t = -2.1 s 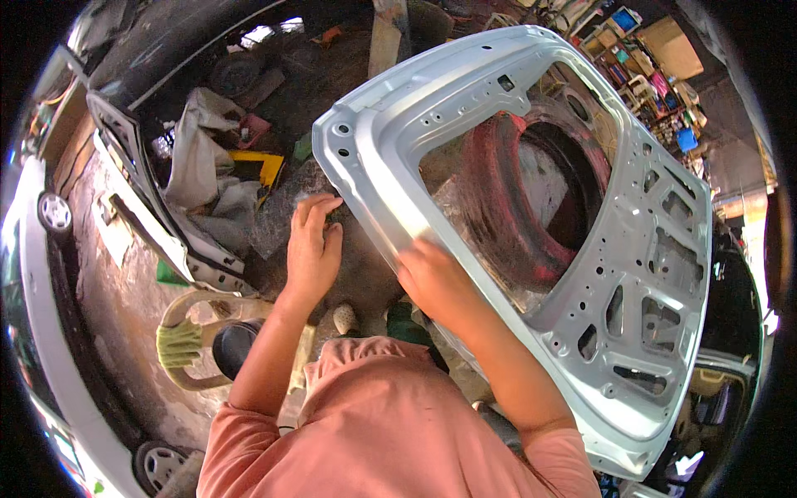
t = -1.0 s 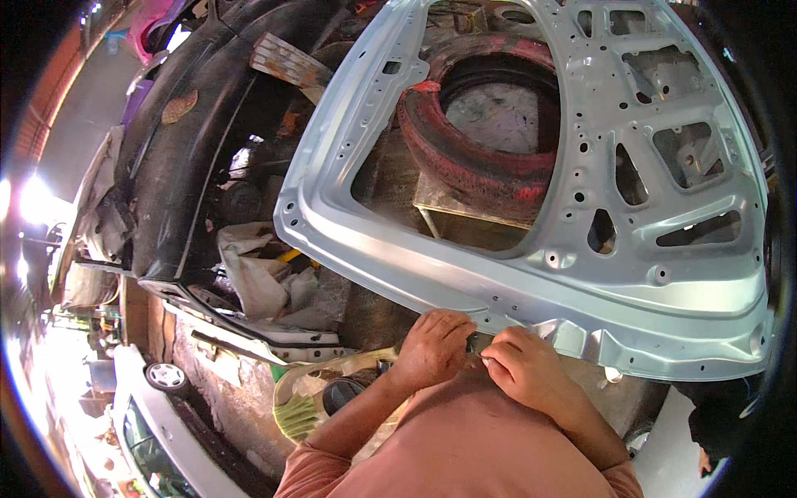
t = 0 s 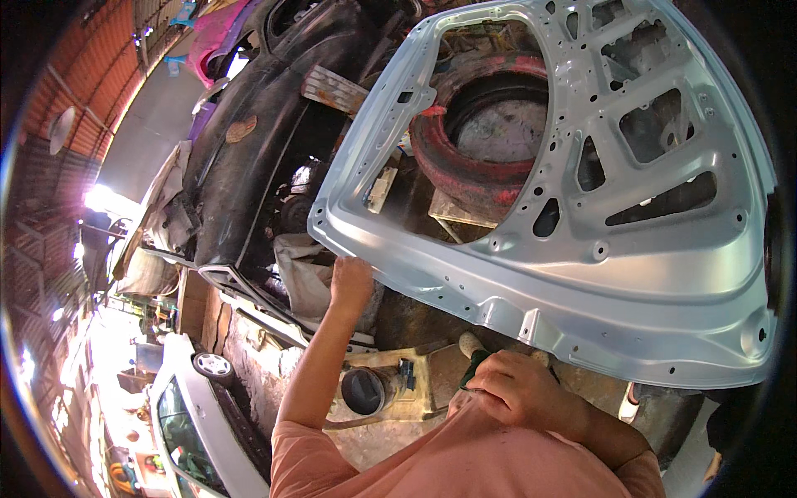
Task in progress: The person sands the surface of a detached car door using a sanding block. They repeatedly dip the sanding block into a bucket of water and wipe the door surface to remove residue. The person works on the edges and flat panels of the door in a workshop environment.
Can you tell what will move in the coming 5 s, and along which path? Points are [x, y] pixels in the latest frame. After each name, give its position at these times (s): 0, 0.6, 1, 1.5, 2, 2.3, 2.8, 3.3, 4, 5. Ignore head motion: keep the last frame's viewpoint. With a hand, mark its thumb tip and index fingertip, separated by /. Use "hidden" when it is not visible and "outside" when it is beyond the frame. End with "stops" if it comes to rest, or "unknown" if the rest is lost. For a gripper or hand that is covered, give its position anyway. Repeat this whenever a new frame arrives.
left hand: [362, 275]/[363, 269] [420, 297]/[400, 280] [387, 262]/[382, 252] [334, 233]/[343, 230] [393, 256]/[386, 250] [404, 274]/[389, 269] [453, 312]/[450, 295] [438, 450]/[448, 420] [425, 448]/[438, 413] [380, 409]/[380, 408]
right hand: [477, 400]/[472, 386] [479, 397]/[479, 386] [480, 402]/[476, 390] [490, 404]/[488, 393] [472, 403]/[471, 393] [466, 407]/[465, 395] [479, 401]/[475, 390] [493, 408]/[483, 397] [433, 384]/[425, 377] [409, 375]/[409, 363]

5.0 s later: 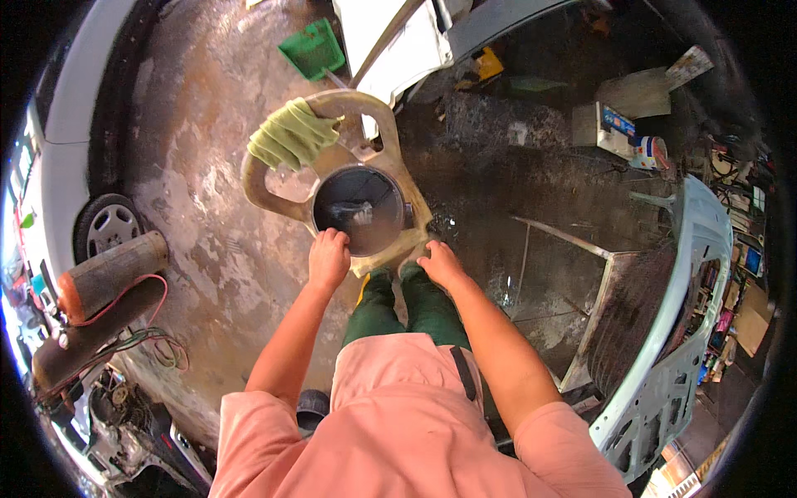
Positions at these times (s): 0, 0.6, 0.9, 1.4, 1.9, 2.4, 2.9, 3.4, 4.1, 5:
black sandpaper sheet with olive backing: [408, 214] [406, 202] [405, 193] [384, 212] [362, 233] [433, 255] [484, 289] [486, 288] [496, 275] hidden
left hand: [345, 247]/[344, 244] [364, 233]/[356, 230] [366, 235]/[358, 239] [367, 235]/[365, 236] [369, 236]/[357, 219] [403, 235]/[412, 228] [447, 261]/[441, 267] [457, 264]/[444, 273] [439, 214]/[452, 209] [366, 230]/[365, 226]
right hand: [418, 260]/[428, 244] [407, 213]/[421, 207] [419, 197]/[419, 182] [372, 202]/[374, 204] [381, 229]/[376, 227] [453, 245]/[446, 233] [513, 283]/[508, 279] [508, 272]/[501, 266] [510, 299]/[514, 292] [451, 310]/[456, 295]

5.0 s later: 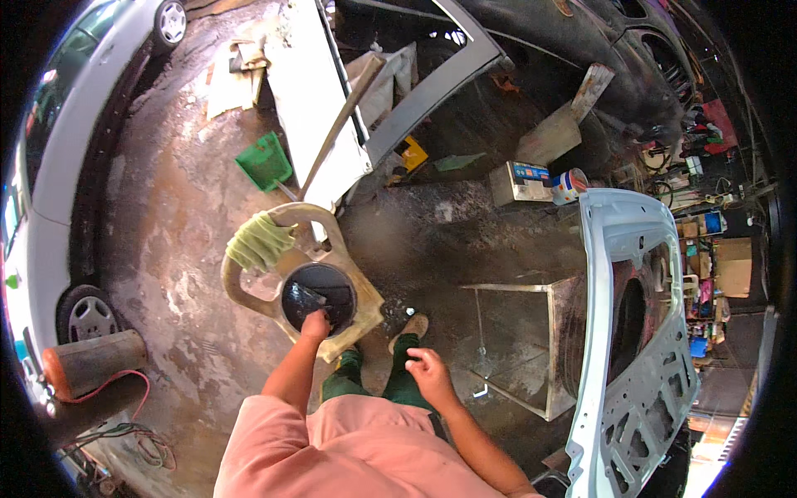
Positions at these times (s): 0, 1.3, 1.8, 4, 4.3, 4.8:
black sandpaper sheet with olive backing: hidden [493, 385] [520, 403] [514, 425] [513, 428] [473, 433]
left hand: [328, 321]/[326, 319] [485, 374]/[479, 372] [515, 399]/[513, 393] [511, 425]/[509, 423] [508, 425]/[505, 423] [503, 402]/[503, 388]
right hand: [407, 365]/[408, 353] [510, 391]/[512, 387] [513, 418]/[518, 409] [510, 431]/[507, 424] [514, 433]/[513, 428] [472, 434]/[474, 430]

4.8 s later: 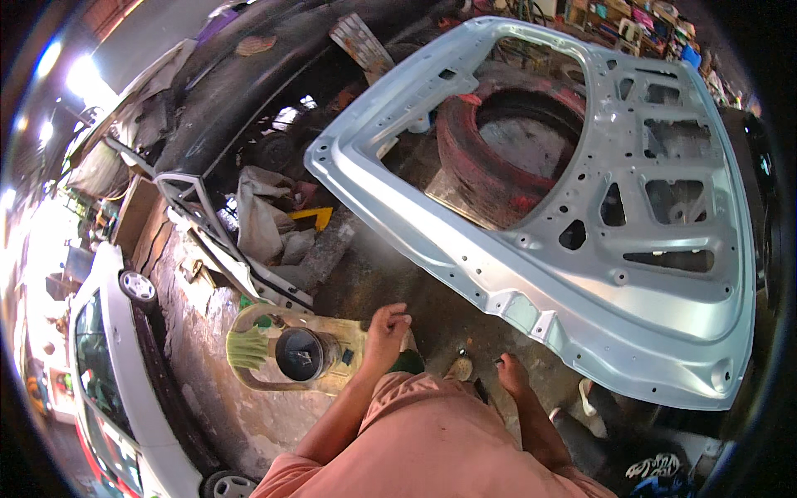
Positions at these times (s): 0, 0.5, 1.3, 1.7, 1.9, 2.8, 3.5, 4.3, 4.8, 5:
black sandpaper sheet with olive backing: [499, 361] hidden hidden hidden hidden hidden hidden hidden [465, 259] [484, 268]
left hand: [405, 322]/[400, 312] [350, 209]/[366, 216] [364, 198]/[378, 199] [368, 198]/[384, 203] [367, 198]/[383, 201] [366, 203]/[388, 205] [362, 202]/[384, 204] [344, 210]/[360, 207] [372, 232]/[376, 209] [394, 262]/[399, 228]
right hand: [497, 362]/[499, 357] [451, 295]/[460, 284] [399, 206]/[409, 198] [355, 175]/[363, 166] [359, 175]/[367, 167] [386, 202]/[386, 189] [365, 185]/[367, 173] [361, 193]/[368, 185] [464, 266]/[474, 259] [472, 264]/[484, 266]

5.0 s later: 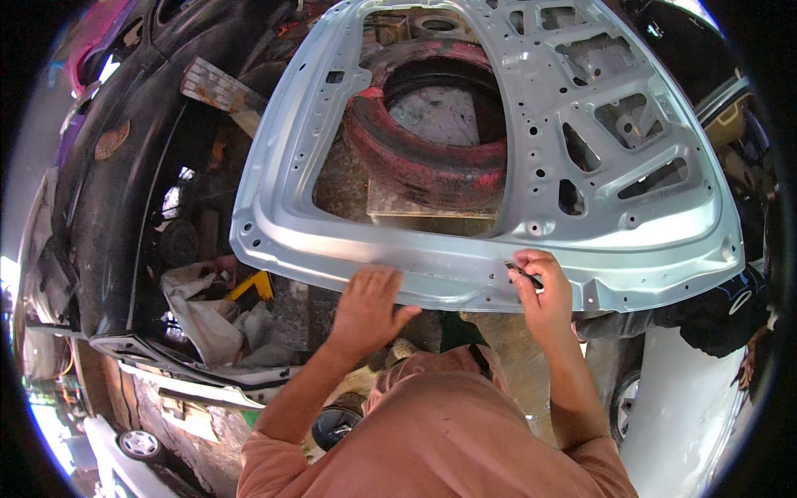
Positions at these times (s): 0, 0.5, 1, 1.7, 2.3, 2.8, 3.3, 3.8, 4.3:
black sandpaper sheet with olive backing: [524, 275] [503, 274] [460, 281] [345, 276] [471, 300] [424, 288] [424, 287] [489, 297] [455, 290]
left hand: [415, 311]/[398, 273] [492, 329]/[478, 286] [409, 319]/[400, 281] [342, 292]/[341, 266] [449, 321]/[464, 295] [417, 305]/[420, 287] [431, 307]/[437, 291] [475, 310]/[476, 294] [448, 312]/[452, 293]
right hand: [510, 277]/[524, 272] [495, 279]/[502, 267] [455, 287]/[456, 273] [427, 317]/[428, 294] [493, 318]/[492, 300] stops

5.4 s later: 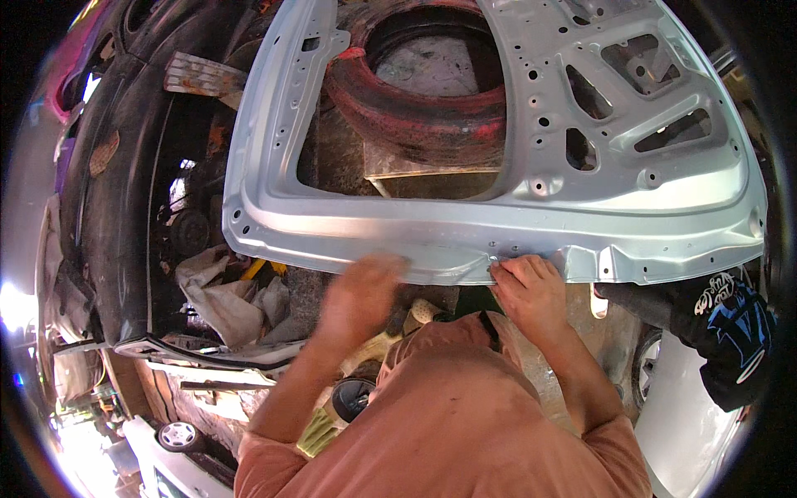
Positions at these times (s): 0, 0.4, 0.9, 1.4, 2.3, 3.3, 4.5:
black sandpaper sheet with olive backing: [398, 265] [435, 269] [371, 261] [278, 244] [397, 271] [490, 268] [477, 234]
left hand: [397, 285]/[402, 265] [411, 293]/[431, 266] [347, 274]/[361, 256] [277, 264]/[282, 248] [380, 284]/[402, 264] [457, 280]/[478, 263] [327, 258]/[322, 255]
right hand: [498, 288]/[498, 271] [500, 289]/[500, 270] [502, 288]/[501, 267] [503, 289]/[500, 267] [498, 290]/[499, 271] [499, 288]/[499, 274] [487, 243]/[496, 229]

